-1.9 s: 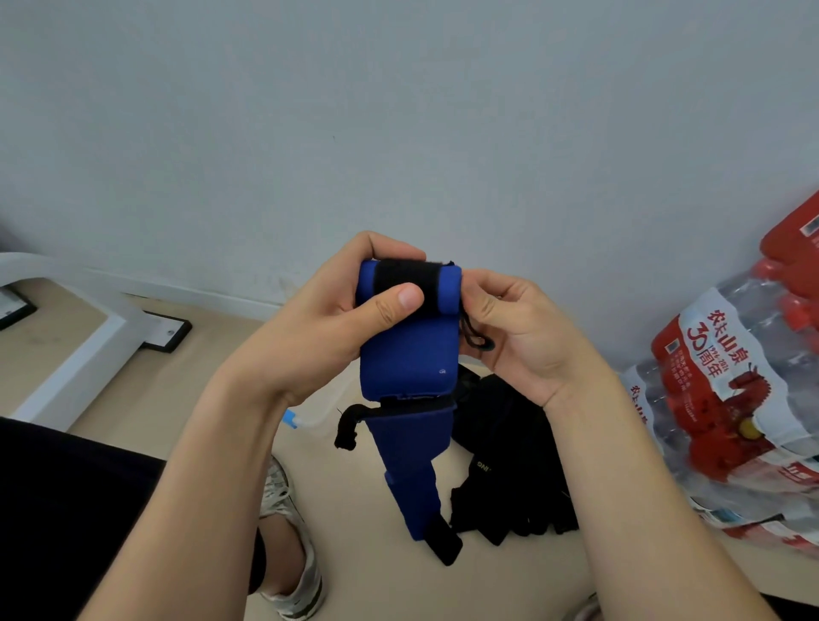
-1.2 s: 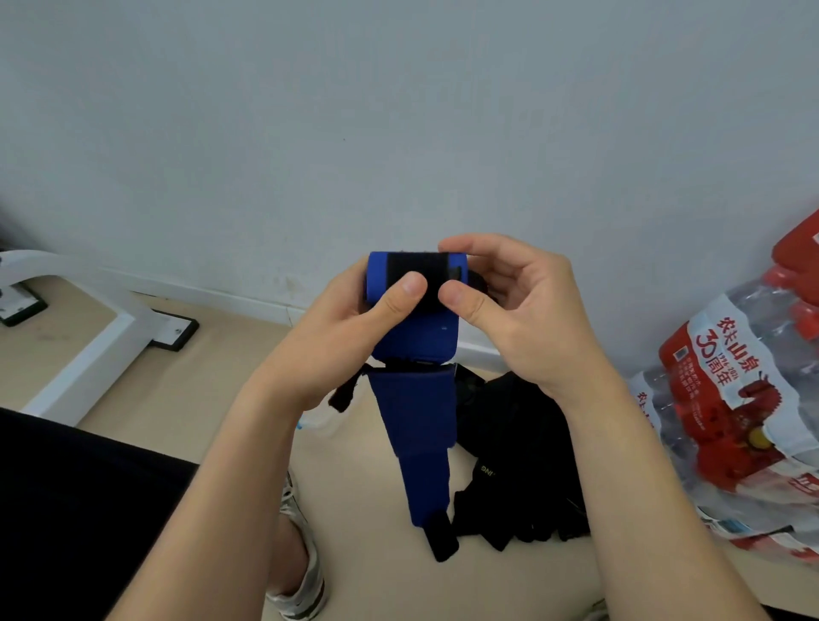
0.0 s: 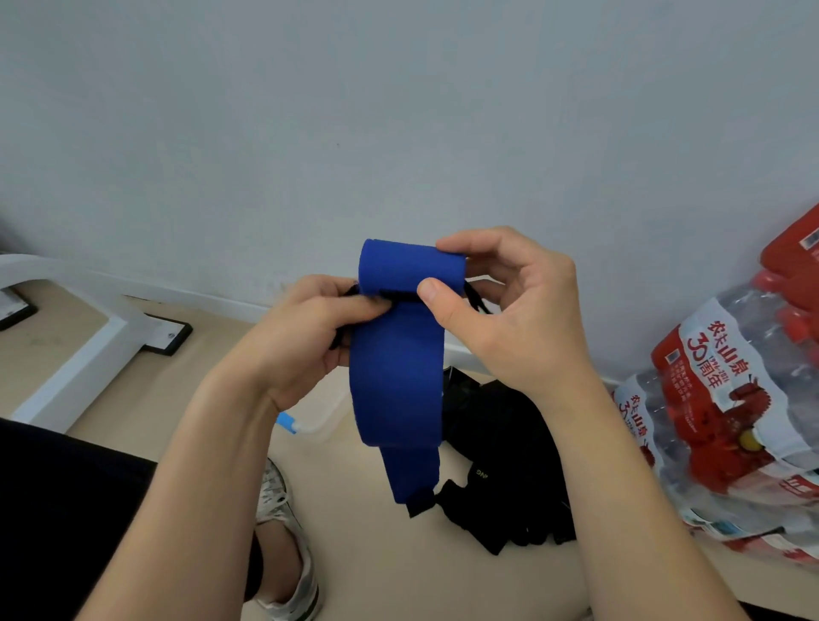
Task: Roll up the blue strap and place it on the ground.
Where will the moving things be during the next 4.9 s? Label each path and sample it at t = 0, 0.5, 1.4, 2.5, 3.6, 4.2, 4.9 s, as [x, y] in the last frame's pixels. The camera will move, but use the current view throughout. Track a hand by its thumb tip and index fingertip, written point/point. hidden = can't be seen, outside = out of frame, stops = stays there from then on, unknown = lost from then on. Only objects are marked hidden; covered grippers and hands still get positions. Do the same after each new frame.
blue wrist strap: [403, 327] [391, 330] [386, 312] [417, 365] [407, 352] [422, 347] [422, 349]
left hand: [389, 305]/[408, 301] [410, 312]/[407, 304] [391, 266]/[370, 224] [410, 322]/[421, 279] [414, 275]/[429, 292] [421, 286]/[418, 290] [425, 305]/[410, 272]
right hand: [429, 282]/[444, 248] [411, 298]/[434, 263] [381, 436]/[371, 409] [426, 320]/[419, 307] [422, 305]/[411, 275] [447, 296]/[427, 295] [437, 310]/[437, 279]

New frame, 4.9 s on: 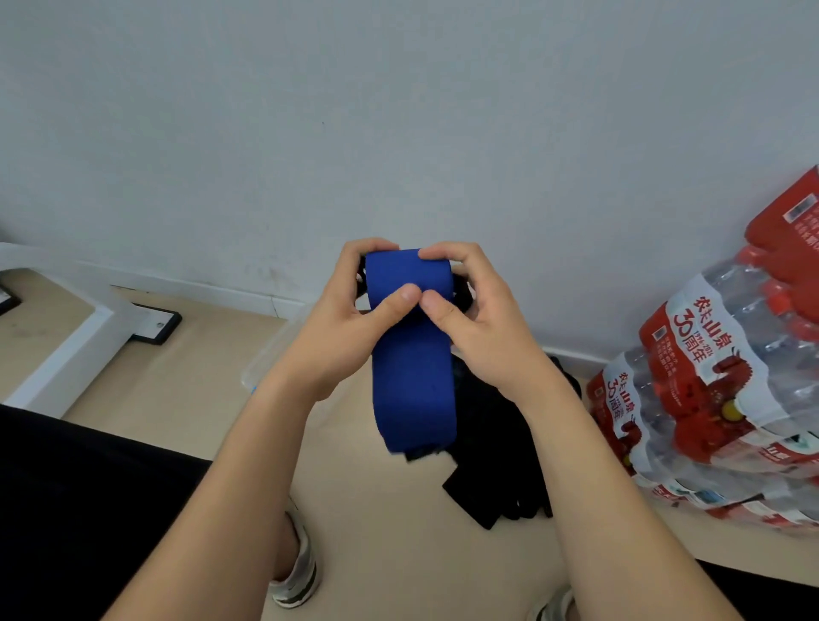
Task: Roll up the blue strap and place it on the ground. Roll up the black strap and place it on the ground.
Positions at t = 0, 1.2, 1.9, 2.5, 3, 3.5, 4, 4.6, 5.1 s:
blue wrist strap: [411, 327] [411, 312] [403, 321] [421, 339] [430, 366] [419, 364] [411, 420] [358, 402] [350, 413]
black strap with small logo: hidden [478, 482] [478, 482] [478, 482] [478, 482] [478, 482] [478, 482] [478, 482] [489, 468]
left hand: [413, 282]/[398, 250] [422, 290]/[382, 243] [406, 294]/[380, 256] [411, 301]/[426, 321] [426, 343]/[411, 303] [423, 358]/[409, 313] [422, 402]/[422, 393] [341, 425]/[348, 400] [428, 455]/[430, 447]
right hand: [425, 287]/[425, 257] [409, 343]/[404, 331] [431, 391]/[431, 319] [431, 314]/[439, 324] [439, 321]/[442, 340] [422, 336]/[400, 353] [427, 385]/[415, 394] [530, 406]/[524, 406] [521, 470]/[529, 439]

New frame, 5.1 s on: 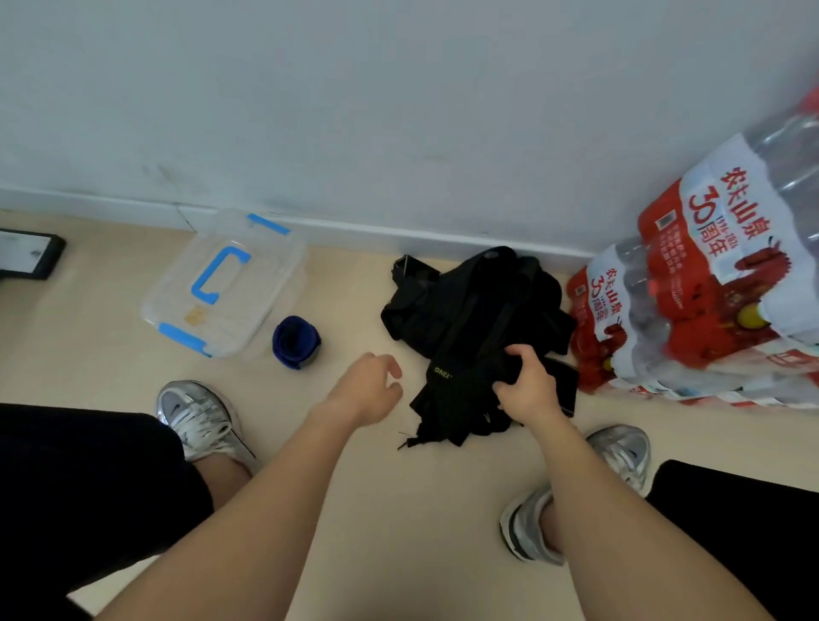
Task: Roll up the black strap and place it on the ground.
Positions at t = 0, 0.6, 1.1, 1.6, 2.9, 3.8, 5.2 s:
black Xtep strap: hidden hidden hidden hidden [458, 359] [452, 337] [454, 320]
black strap with small logo: [461, 391] [485, 355] [445, 341] [467, 327] [389, 332] [352, 584] [352, 584]
plain black strap: hidden hidden hidden hidden hidden [530, 321] [468, 282]
left hand: [392, 383]/[395, 372] [472, 373]/[457, 342] [403, 320]/[414, 324] [469, 340]/[482, 317] [357, 233]/[369, 264] [483, 370]/[446, 296] [445, 297]/[424, 318]
right hand: [496, 386]/[505, 351] [503, 316]/[505, 343] [479, 314]/[494, 283] [472, 256]/[471, 225] [506, 321]/[497, 300] [449, 303]/[452, 291] [437, 290]/[430, 271]

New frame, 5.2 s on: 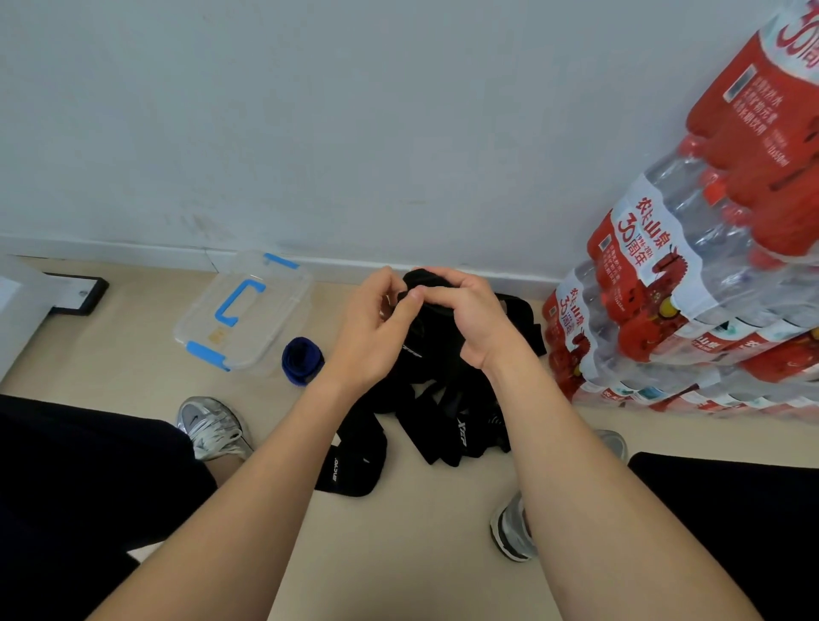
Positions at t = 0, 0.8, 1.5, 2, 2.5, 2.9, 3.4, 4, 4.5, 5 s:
black Xtep strap: [426, 314] [370, 318] [406, 262] [388, 382] [366, 515] [381, 503] [388, 464] [389, 459] [374, 444] [331, 452]
black Xtep strap: [458, 433] [458, 433] [458, 433] [458, 429] [457, 427] [453, 427] [465, 367] [458, 313] [426, 367] [413, 388]
black strap with small logo: [352, 455] [352, 455] [352, 455] [352, 455] [352, 455] [365, 385] [377, 333] [372, 348] [394, 425] [400, 461]
plain black strap: [442, 292] [517, 303] [502, 327] [502, 327] [502, 327] [502, 327] [502, 327] [502, 327] [502, 327] [497, 334]
left hand: [417, 292]/[402, 310] [327, 245]/[347, 264] [312, 191]/[341, 205] [358, 285]/[367, 306] [374, 474]/[348, 480] [380, 440]/[363, 429] [402, 375]/[371, 399] [446, 303]/[468, 354] [409, 350]/[419, 357] [390, 380]/[393, 394]
right hand: [413, 292]/[408, 279] [529, 275]/[509, 249] [391, 268]/[392, 255] [404, 425]/[383, 403] [473, 438]/[484, 427] [449, 465]/[467, 413] [465, 389]/[477, 380] [436, 347]/[458, 328] [469, 372]/[452, 372] [433, 339]/[423, 342]

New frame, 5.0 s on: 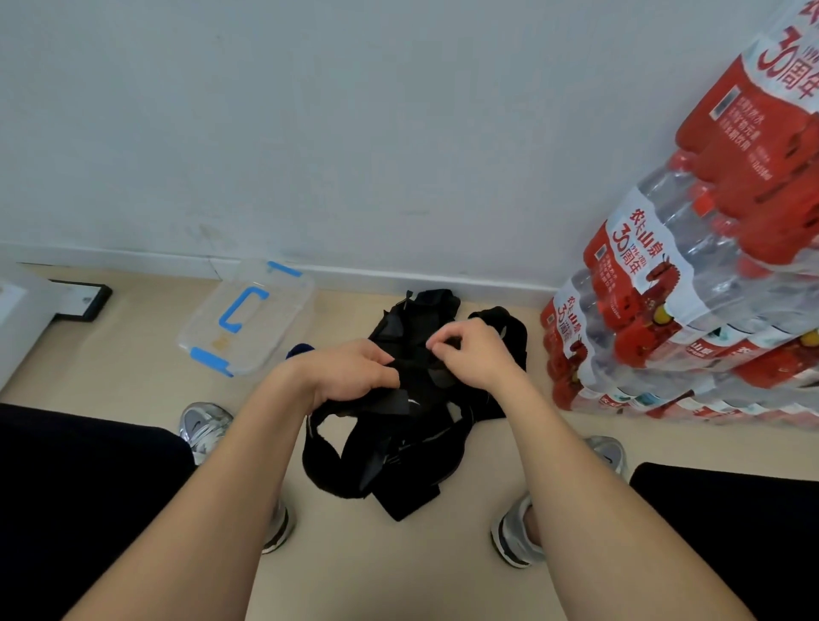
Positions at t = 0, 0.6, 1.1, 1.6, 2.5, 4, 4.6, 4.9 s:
black Xtep strap: [335, 455] [279, 469] [277, 445] [261, 394] [334, 365] [329, 312] [331, 315] [340, 330]
black Xtep strap: [416, 391] [384, 420] [382, 376] [393, 330] [381, 225] [357, 154] [339, 148] [303, 174]
black strap with small logo: [409, 455] [424, 464] [402, 453] [398, 437] stops
plain black strap: [496, 339] [499, 353] [482, 371] stops
left hand: [393, 384]/[396, 397] [355, 399]/[368, 410] [368, 326]/[342, 351] [332, 256]/[331, 306] [380, 268]/[381, 300] [344, 194]/[349, 187] [339, 185]/[305, 168] [320, 178]/[262, 138]
right hand: [434, 345]/[424, 348] [542, 340]/[541, 336] [396, 414]/[365, 386] [410, 319]/[401, 320] [402, 222]/[377, 233] [378, 242]/[347, 154] [344, 220]/[337, 161] [332, 208]/[313, 190]

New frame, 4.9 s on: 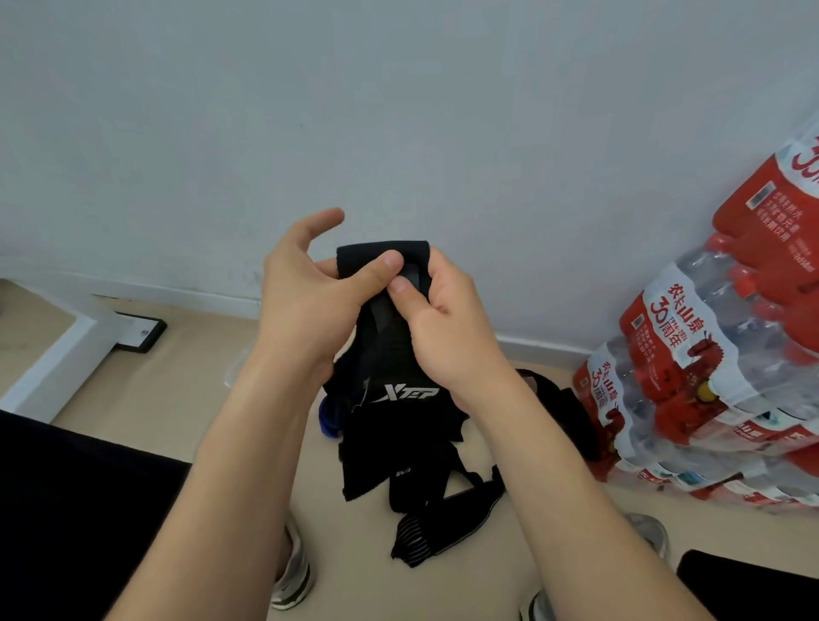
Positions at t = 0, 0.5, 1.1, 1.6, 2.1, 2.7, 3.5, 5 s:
black Xtep strap: [394, 391] [434, 383] [439, 329] [379, 292] [334, 341] [352, 316] [352, 268] [334, 250]
black Xtep strap: [381, 256] [354, 377] [308, 452] [319, 518] [324, 557] [346, 525] [323, 491] [313, 427]
left hand: [391, 256]/[341, 218] [370, 316]/[411, 269] [312, 302]/[346, 277] [319, 455]/[328, 450] [347, 478]/[326, 487] [331, 210]/[328, 242] [340, 163]/[334, 186] [338, 177]/[340, 162]
right hand: [397, 280]/[381, 264] [416, 265]/[403, 307] [424, 302]/[379, 314] [402, 319]/[361, 321] [338, 266]/[350, 286] [349, 232]/[338, 226] [361, 147]/[381, 180] [359, 187]/[343, 178]

